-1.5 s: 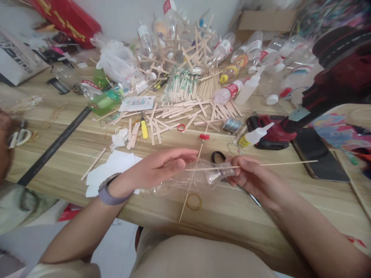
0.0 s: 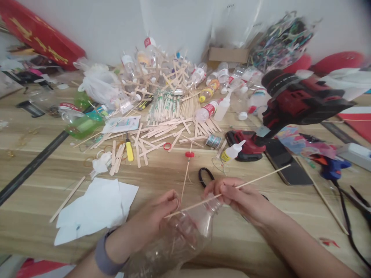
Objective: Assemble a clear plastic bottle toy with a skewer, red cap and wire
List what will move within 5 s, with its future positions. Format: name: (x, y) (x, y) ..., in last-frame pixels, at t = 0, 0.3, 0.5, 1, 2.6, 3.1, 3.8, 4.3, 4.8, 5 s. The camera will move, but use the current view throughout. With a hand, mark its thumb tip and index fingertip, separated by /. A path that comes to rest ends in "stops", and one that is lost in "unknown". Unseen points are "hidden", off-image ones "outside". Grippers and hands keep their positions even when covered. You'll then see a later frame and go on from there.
clear plastic bottle: (173, 243) (164, 227) (160, 217) (155, 228) (164, 223) (160, 226) (152, 242) (133, 257) (129, 267) (130, 269)
plain bamboo skewer: (229, 191) (285, 163) (255, 173) (179, 141) stops
skewer with red cap and stick propeller: (188, 164) (188, 164) (188, 164) (188, 164) (188, 164) (188, 164) (183, 170) (220, 136) (263, 87) (259, 91)
thin piece of wire: hidden hidden hidden hidden (118, 205) (113, 195) (113, 195) (113, 195) hidden hidden
left hand: (183, 201)/(178, 209) (167, 200)/(164, 207) (166, 194)/(163, 199) (166, 188)/(163, 191) (108, 186)/(102, 203) (193, 222)/(192, 176) (184, 216)/(192, 192) (172, 221)/(177, 199) (168, 235)/(174, 216) (169, 239)/(176, 217)
right hand: (221, 184)/(224, 202) (281, 154)/(287, 180) (230, 158)/(236, 169) (190, 160)/(182, 146) (197, 196)/(194, 191) (194, 198)/(189, 191) (186, 169)/(183, 170) (212, 128)/(214, 138) (261, 80)/(250, 96) (257, 84)/(248, 97)

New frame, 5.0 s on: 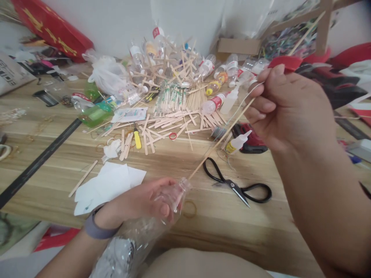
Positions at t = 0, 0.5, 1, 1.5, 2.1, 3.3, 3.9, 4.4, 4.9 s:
clear plastic bottle: (144, 230) (156, 201) (172, 180) (174, 185) stops
skewer with red cap and stick propeller: (270, 79) (206, 129) (207, 130) (213, 136) (211, 138) stops
left hand: (177, 209)/(183, 195) (178, 167)/(195, 166) (182, 147)/(203, 152) (187, 149)/(203, 155) (187, 150)/(202, 156) (190, 158)/(202, 159) (190, 157)/(201, 160) (190, 155)/(202, 155) (192, 159)/(200, 161)
right hand: (268, 70)/(258, 81) (202, 118)/(201, 125) (223, 117)/(216, 135) (221, 114)/(210, 125) (217, 113)/(214, 129) (215, 113)/(217, 132) (221, 113)/(215, 133) (220, 118)/(212, 133) (222, 118)/(214, 132)

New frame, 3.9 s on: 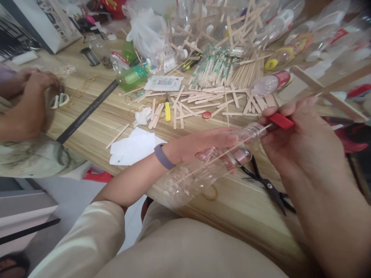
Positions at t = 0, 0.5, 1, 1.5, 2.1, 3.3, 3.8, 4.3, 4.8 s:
skewer with red cap and stick propeller: (272, 124) (268, 125) (273, 124) (274, 124) (268, 126) (260, 128) (259, 129) (257, 130) (247, 133)
left hand: (243, 138)/(253, 146) (245, 136)/(257, 140) (246, 141)/(251, 147) (249, 145)/(250, 148) (248, 146)/(248, 150) (252, 156)/(245, 149) (248, 161)/(239, 150) stops
right hand: (312, 85)/(289, 114) (298, 95)/(282, 114) (302, 97)/(287, 113) (306, 94)/(289, 114) (310, 89)/(279, 118) (296, 95)/(268, 121) (292, 100)/(269, 120) (292, 104)/(267, 121) (271, 104)/(253, 124)

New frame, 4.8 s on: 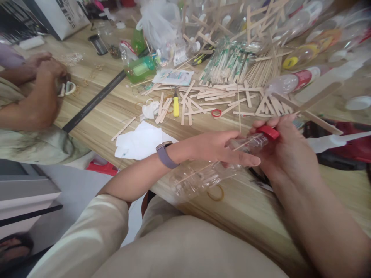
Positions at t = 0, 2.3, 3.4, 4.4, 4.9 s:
clear plastic bottle: (214, 166) (241, 183) (219, 169) (220, 177) (222, 175)
skewer with red cap and stick propeller: (264, 134) (318, 124) (273, 122) (282, 135) (285, 127)
left hand: (268, 164)/(251, 152) (193, 138)/(196, 123) (253, 165)/(233, 113) (273, 174)/(248, 121) (274, 155)/(272, 131)
right hand: (296, 104)/(273, 125) (334, 112)/(306, 107) (289, 118)/(263, 115) (294, 111)/(262, 127) (305, 110)/(262, 120)

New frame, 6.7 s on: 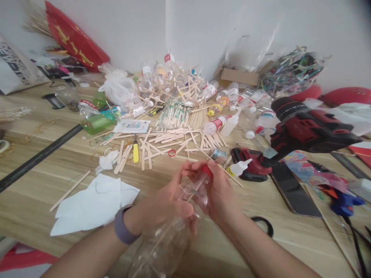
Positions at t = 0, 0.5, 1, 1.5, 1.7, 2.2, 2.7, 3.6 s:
clear plastic bottle: (171, 230) (168, 230) (172, 226) (167, 230) (171, 227) (173, 229) (178, 200) (173, 189)
skewer with red cap and stick propeller: (205, 175) (200, 175) (200, 177) (205, 177) (200, 180) (203, 178) (188, 157) (189, 158)
right hand: (205, 157)/(193, 168) (192, 162)/(192, 171) (194, 162)/(195, 170) (199, 161)/(198, 174) (194, 164)/(194, 172) (201, 159)/(193, 171) (182, 184)/(188, 159) (175, 174)/(181, 162)

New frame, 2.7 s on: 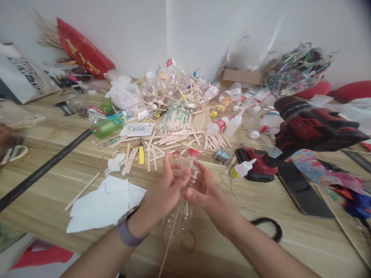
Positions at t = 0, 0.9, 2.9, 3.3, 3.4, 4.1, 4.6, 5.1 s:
clear plastic bottle: (183, 199) (178, 189) (160, 179) stops
skewer with red cap and stick propeller: (192, 158) (193, 159) (184, 160) stops
small red plastic ring: (176, 154) (176, 154) (176, 154) (176, 154) (176, 154) (176, 154) (186, 158) (199, 162)
thin piece of wire: hidden (169, 266) (207, 210) (216, 206) (212, 207) (196, 177) hidden hidden
right hand: (186, 183)/(191, 160) (179, 175)/(185, 163) unknown

